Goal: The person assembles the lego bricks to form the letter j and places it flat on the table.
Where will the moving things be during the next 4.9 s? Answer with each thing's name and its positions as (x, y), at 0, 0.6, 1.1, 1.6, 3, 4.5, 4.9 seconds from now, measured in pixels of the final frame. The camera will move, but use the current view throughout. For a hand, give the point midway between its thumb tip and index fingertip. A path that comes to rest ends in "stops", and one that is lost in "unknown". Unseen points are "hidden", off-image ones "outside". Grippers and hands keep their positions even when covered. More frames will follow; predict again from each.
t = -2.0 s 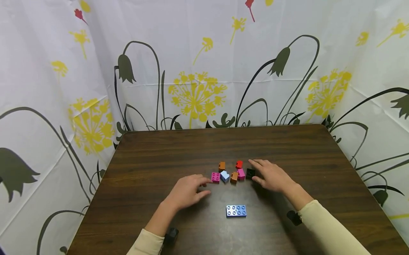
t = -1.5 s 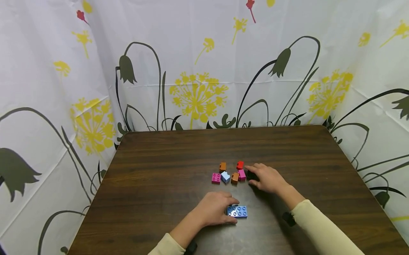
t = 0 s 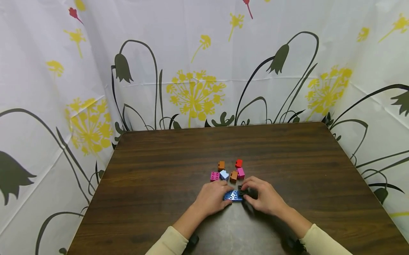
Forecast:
pink lego brick: (215, 176) (215, 176) (215, 176) (215, 176) (214, 180) (224, 194) (224, 194)
left hand: (225, 194) (225, 195) (226, 194) (225, 194) (208, 179) (219, 193) (219, 193)

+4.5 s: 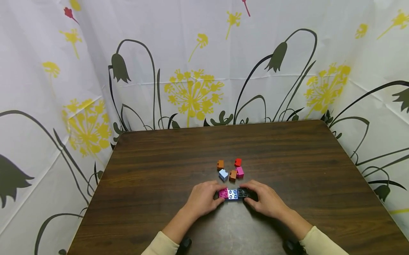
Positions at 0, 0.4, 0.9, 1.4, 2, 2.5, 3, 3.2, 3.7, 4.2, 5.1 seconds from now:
pink lego brick: (240, 172) (240, 172) (240, 172) (240, 172) (242, 173) (247, 172) (248, 180) (247, 185) (243, 191) stops
right hand: (233, 192) (233, 191) (239, 180) (231, 172) (232, 174) (237, 171) (238, 181) (237, 185) (234, 191) stops

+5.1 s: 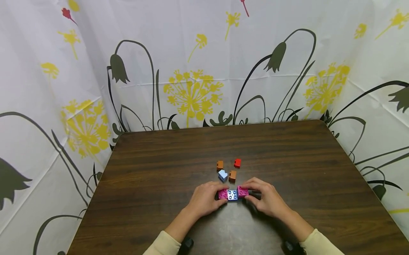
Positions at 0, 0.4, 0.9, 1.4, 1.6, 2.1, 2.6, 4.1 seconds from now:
orange-brown lego brick: (233, 176) (233, 176) (233, 176) (233, 176) (233, 176) (233, 176) (233, 175) (244, 182)
right hand: (234, 191) (234, 192) (234, 192) (235, 189) (237, 181) (225, 173) (223, 175) (238, 185)

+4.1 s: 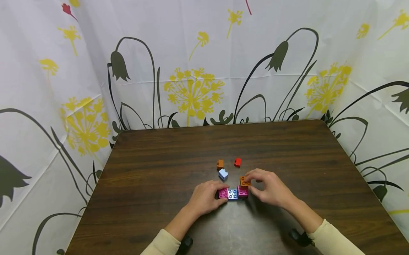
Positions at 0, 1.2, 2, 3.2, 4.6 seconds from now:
right hand: (238, 185) (236, 191) (236, 192) (228, 173) (217, 171)

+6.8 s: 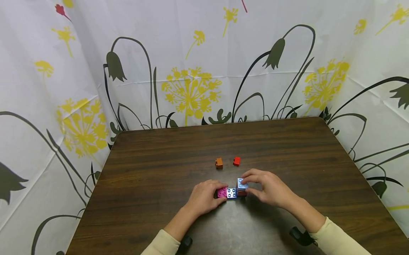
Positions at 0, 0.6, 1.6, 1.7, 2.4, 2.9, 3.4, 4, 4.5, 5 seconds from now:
orange-brown lego brick: (219, 163) (219, 163) (219, 163) (219, 163) (219, 163) (219, 163) (219, 163) hidden hidden (238, 161)
right hand: (235, 187) (235, 187) (235, 187) (235, 188) (233, 179) (225, 167) (212, 163) (216, 166) (222, 163) (230, 164)

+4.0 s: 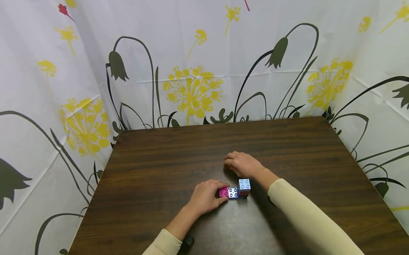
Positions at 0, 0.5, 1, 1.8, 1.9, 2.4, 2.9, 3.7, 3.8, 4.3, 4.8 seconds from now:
orange-brown lego brick: (244, 191) (244, 192) (244, 192) hidden hidden hidden hidden hidden (244, 191) (241, 183) (240, 181)
light blue lego brick: (244, 185) (244, 185) (244, 185) (244, 189) (244, 189) (244, 189) (244, 190) (244, 189) (244, 188) (241, 178) (240, 175)
orange-brown lego brick: hidden hidden (241, 161) (246, 180) (245, 181) (245, 182) (245, 182) (245, 181) (244, 180) (239, 171) (239, 170)
right hand: (218, 165) (223, 162) (232, 163) (237, 184) (238, 185) (237, 186) (237, 187) (238, 185) (237, 183) (233, 169) (233, 166)

